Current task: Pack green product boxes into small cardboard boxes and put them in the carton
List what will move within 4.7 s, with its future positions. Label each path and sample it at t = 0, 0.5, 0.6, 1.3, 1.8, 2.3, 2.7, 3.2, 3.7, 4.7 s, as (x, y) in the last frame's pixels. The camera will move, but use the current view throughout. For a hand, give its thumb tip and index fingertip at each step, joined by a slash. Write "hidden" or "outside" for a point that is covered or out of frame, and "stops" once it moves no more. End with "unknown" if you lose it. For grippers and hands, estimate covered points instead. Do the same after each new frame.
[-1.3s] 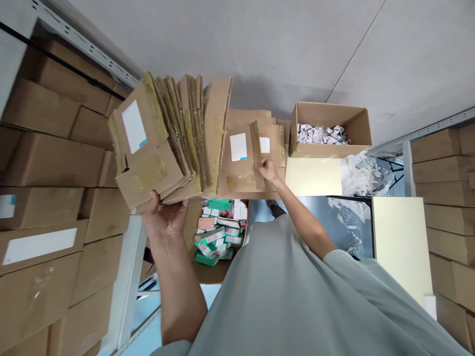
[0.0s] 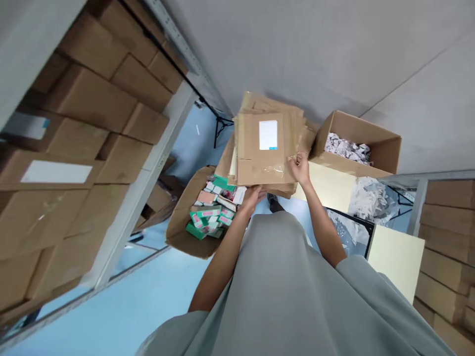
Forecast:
bundle of flattened cardboard boxes: (273, 111) (273, 111) (273, 111) (273, 111) (261, 144) (262, 140) (261, 142) (185, 68) (237, 95) (271, 146)
flattened cardboard box with white label: (267, 147) (264, 146) (265, 147) (337, 131) (365, 141) (367, 143) (363, 146) (292, 145) (273, 151) hidden
left hand: (262, 183)/(262, 185) (232, 206)/(235, 208) (227, 212)/(229, 214) (255, 188)/(255, 176) (267, 175)/(271, 163) (263, 177)/(275, 173) (270, 177)/(275, 173) (168, 81)/(173, 81) (238, 153)/(237, 137) (209, 243)/(214, 238)
right hand: (290, 155)/(297, 156) (287, 157)/(293, 155) (289, 157)/(295, 155) (359, 160)/(364, 159) (384, 166)/(385, 166) (384, 167)/(383, 169) (381, 170)/(381, 171) (310, 159)/(313, 159) (288, 161)/(293, 163) (180, 221)/(185, 208)

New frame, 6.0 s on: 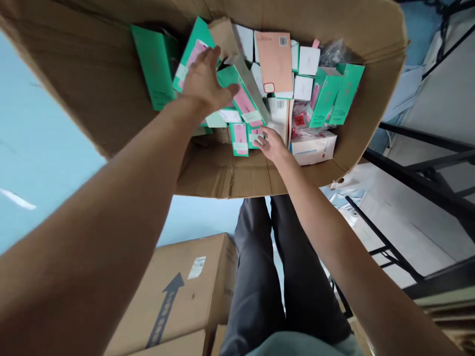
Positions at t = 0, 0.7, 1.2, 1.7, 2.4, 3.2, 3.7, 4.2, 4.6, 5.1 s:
green product box: (243, 91) (266, 172) outside outside outside outside outside outside outside outside
left hand: (244, 86)/(220, 58) (246, 148)/(232, 145) outside outside outside outside outside outside outside outside
right hand: (256, 122)/(261, 126) (286, 197)/(288, 190) outside outside outside outside outside outside outside outside

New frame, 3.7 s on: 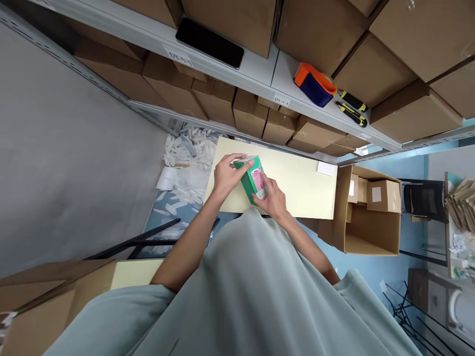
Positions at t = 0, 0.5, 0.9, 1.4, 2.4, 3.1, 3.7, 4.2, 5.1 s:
green product box: (252, 178) (265, 180) (259, 180) (262, 201) (314, 219) (292, 201) (249, 189) (266, 198) (257, 197)
left hand: (251, 162)/(245, 156) (255, 202)/(253, 192) (254, 206)/(242, 189) (249, 220)/(243, 211) (304, 233)/(295, 221) (281, 221)/(273, 207) (245, 214)/(232, 211) (249, 220)/(243, 208) (238, 193)/(242, 197)
right hand: (251, 196)/(259, 172) (267, 191)/(274, 173) (265, 190)/(285, 171) (271, 190)/(275, 174) (330, 218)/(332, 210) (302, 196)/(312, 183) (261, 188)/(276, 167) (273, 193)/(283, 175) (261, 217)/(267, 203)

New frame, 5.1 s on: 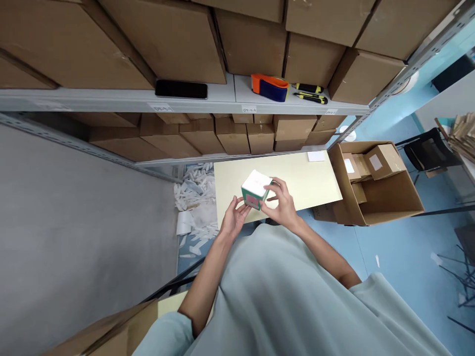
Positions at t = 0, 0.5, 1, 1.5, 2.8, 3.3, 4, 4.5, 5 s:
green product box: (255, 190) (254, 205) (251, 181) (244, 186) (229, 177) stops
left hand: (239, 194)/(245, 197) (230, 196)/(235, 196) (231, 190)/(230, 190) (228, 177)/(226, 182) (197, 261)/(198, 259) outside outside outside outside
right hand: (262, 202)/(262, 188) (259, 220)/(255, 212) (264, 160)/(268, 164) (254, 181)/(258, 191) (213, 227)/(214, 221) outside outside outside outside

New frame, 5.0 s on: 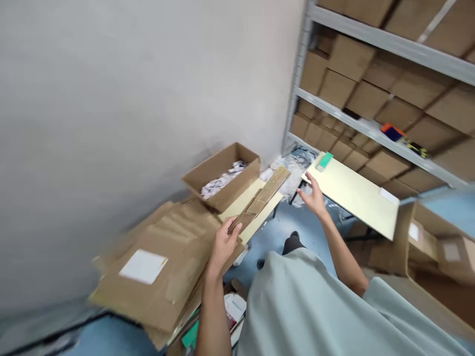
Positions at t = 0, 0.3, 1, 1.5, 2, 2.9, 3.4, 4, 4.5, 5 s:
small cardboard box with white label: (261, 201) (311, 200) (350, 182) (349, 183) (352, 182) (354, 179) stops
left hand: (241, 222)/(241, 218) (294, 196)/(294, 192) (344, 169)/(341, 168) (343, 169)/(341, 169) (348, 174)/(348, 170) (349, 171)/(347, 167) (349, 174)/(349, 174) (350, 171)/(349, 171) (348, 171)/(346, 171) (346, 176)/(346, 175)
right hand: (297, 189)/(303, 174) (341, 195)/(341, 193) (375, 187)/(373, 188) (371, 184)/(366, 186) (366, 183)/(368, 180) (368, 180)/(367, 179) (368, 184)/(365, 184) (369, 183)/(366, 182) (366, 181)/(363, 179) (363, 184)/(362, 181)

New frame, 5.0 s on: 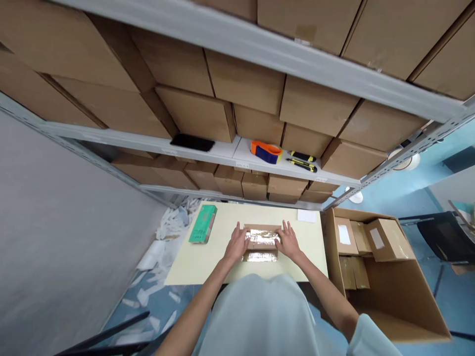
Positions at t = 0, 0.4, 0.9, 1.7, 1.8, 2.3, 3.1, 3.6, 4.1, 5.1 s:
orange and blue tape dispenser: (266, 152) (263, 150) (261, 151) (267, 227) (266, 230) (266, 243) (267, 261) (270, 230) (266, 233) (268, 237)
left hand: (249, 238)/(250, 232) (260, 170)/(266, 162) (259, 175)/(263, 171) (261, 245)/(261, 243) (256, 243)/(255, 237) (254, 235)/(256, 233) (249, 249)/(248, 252) (237, 230)/(234, 234) (236, 236)/(234, 238) (264, 252)/(254, 222)
right hand: (275, 239)/(273, 235) (266, 161)/(267, 154) (265, 159)/(265, 150) (261, 237)/(259, 234) (260, 240)/(258, 234) (264, 261)/(264, 251) (264, 270)/(276, 269) (266, 235)/(277, 235) (261, 235)/(270, 238) (263, 241)/(274, 241)

